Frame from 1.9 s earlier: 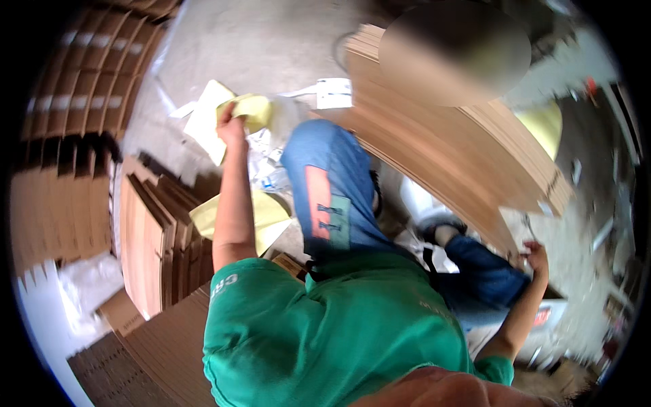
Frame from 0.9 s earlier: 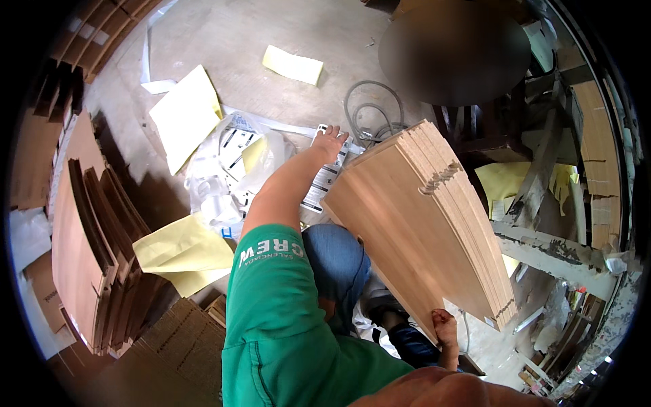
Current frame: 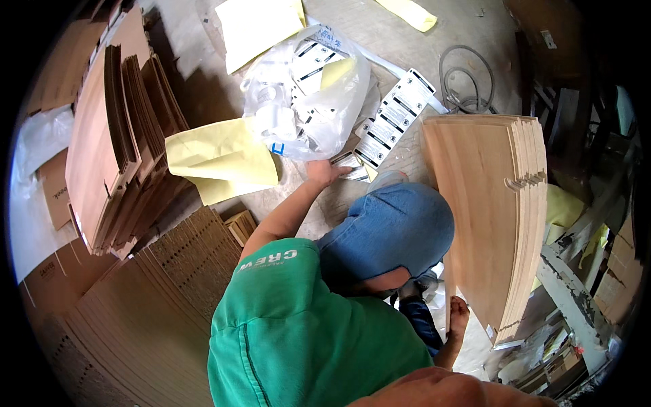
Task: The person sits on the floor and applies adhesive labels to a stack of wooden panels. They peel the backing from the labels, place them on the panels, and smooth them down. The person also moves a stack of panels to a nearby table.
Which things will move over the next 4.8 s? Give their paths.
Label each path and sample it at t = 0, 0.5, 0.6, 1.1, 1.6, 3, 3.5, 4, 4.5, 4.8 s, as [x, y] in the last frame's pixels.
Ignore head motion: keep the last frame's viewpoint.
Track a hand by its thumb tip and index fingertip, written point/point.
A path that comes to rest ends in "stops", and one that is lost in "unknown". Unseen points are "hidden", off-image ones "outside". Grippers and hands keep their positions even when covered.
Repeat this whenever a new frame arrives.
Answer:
strip of warning labels on yellow backing: [353, 167] [356, 149] [362, 128] [495, 333] [451, 344] [449, 355] [447, 353] [443, 354] [446, 357] [444, 351]
left hand: [338, 165]/[332, 144] [331, 161]/[328, 153] [334, 151]/[324, 136] [478, 324]/[495, 321] [449, 327]/[445, 332] [460, 352]/[476, 338] [455, 350]/[466, 344] [448, 350]/[459, 345] [451, 347]/[464, 346] [451, 341]/[460, 338]
right hand: [455, 299]/[452, 298] [485, 293]/[485, 288] [501, 294]/[506, 285] [482, 350]/[511, 338] [459, 356]/[468, 349] [456, 356]/[466, 349] [451, 355]/[463, 348] [449, 358]/[454, 354] [454, 361]/[460, 366] [451, 358]/[460, 362]

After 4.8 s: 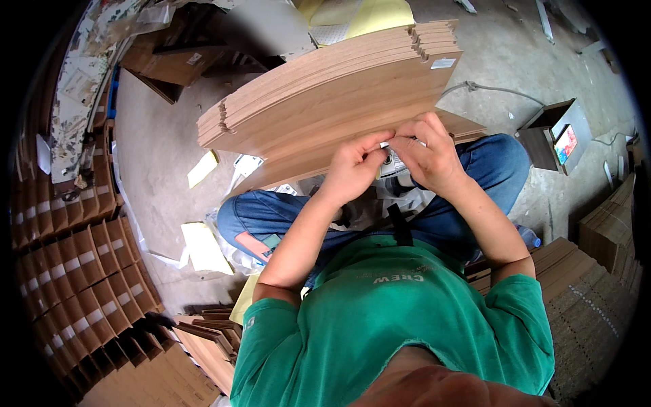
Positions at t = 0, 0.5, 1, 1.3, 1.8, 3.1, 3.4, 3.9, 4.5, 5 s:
strip of warning labels on yellow backing: [391, 163] [389, 164] [388, 163] [389, 162] [390, 160] [397, 166] [393, 179] [386, 174] [378, 173] [385, 170]
left hand: [383, 153]/[390, 135] [377, 141]/[387, 131] [375, 140]/[387, 129] [377, 140]/[388, 130] [377, 140]/[387, 128] [382, 159]/[380, 138] [388, 167]/[390, 147] [378, 155]/[379, 143] stops
right hand: [402, 151]/[396, 139] [401, 154]/[392, 143] [402, 156]/[394, 146] [401, 159]/[394, 148] [403, 156]/[397, 146] [400, 158]/[397, 143] [400, 164]/[394, 154] [399, 167]/[392, 158] [395, 166]/[389, 158] [397, 165]/[395, 157]

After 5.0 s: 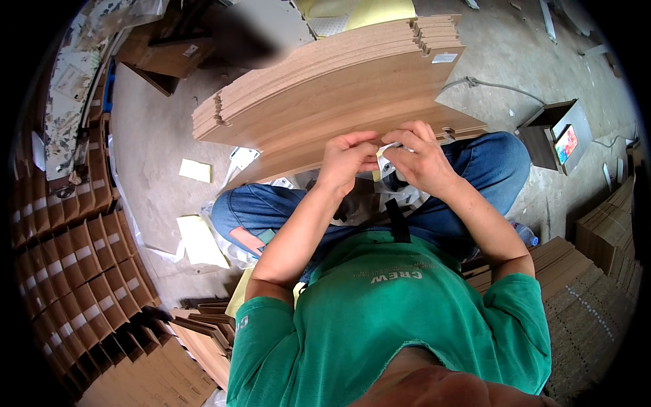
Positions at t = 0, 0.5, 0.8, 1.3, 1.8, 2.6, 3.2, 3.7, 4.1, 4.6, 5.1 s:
strip of warning labels on yellow backing: [384, 165] [365, 99] [398, 129] [408, 122] [413, 118] [310, 149] [324, 124] [372, 87] [382, 105] [375, 102] [395, 113]
wooden panel: [328, 104] [328, 104] [328, 104] [328, 104] [328, 104] [348, 87] [343, 141] stops
white warning label: hidden [420, 102] [440, 96] [443, 80] [427, 72] [433, 72] hidden hidden hidden hidden hidden
left hand: [373, 146]/[376, 135] [345, 74]/[348, 64] [428, 102]/[420, 85] [425, 88]/[421, 88] [419, 76]/[414, 78] [301, 94]/[301, 94] [269, 52]/[274, 48] [337, 54]/[331, 38] [374, 99]/[377, 72] [360, 84]/[371, 84] [407, 84]/[402, 88]
right hand: [396, 160]/[393, 151] [441, 108]/[442, 98] [445, 89]/[441, 83] [467, 86]/[463, 85] [433, 76]/[431, 77] [447, 65]/[448, 70] [461, 76]/[460, 79] [387, 81]/[378, 78] [391, 89]/[392, 67] [396, 111]/[395, 105] [435, 79]/[435, 78]

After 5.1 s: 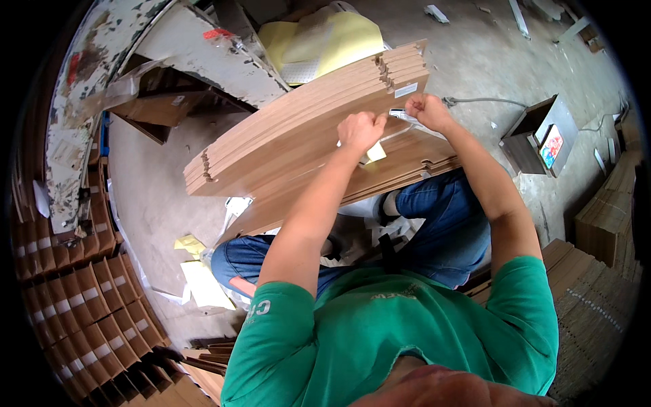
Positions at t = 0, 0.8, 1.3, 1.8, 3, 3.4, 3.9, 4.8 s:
strip of warning labels on yellow backing: [373, 153] [394, 139] [396, 140] [323, 186] [295, 204] [347, 143] [355, 140] [363, 168]
wooden panel: [315, 142] [315, 142] [315, 142] [315, 142] [325, 142] [334, 187] stops
white warning label: [402, 116] [403, 105] [393, 103] [398, 103] [410, 107] hidden hidden hidden
left hand: [381, 122]/[378, 126] [391, 114]/[388, 116] [381, 115]/[373, 118] [293, 150]/[295, 151] [254, 165]/[259, 156] [319, 136]/[307, 110] [340, 151]/[325, 116] [343, 141]/[365, 145]
right hand: [409, 110]/[409, 109] [416, 116]/[413, 116] [403, 105]/[402, 106] [407, 112]/[404, 108] [432, 83]/[428, 82] [376, 133]/[363, 128] [369, 134]/[363, 140] [382, 170]/[376, 163]

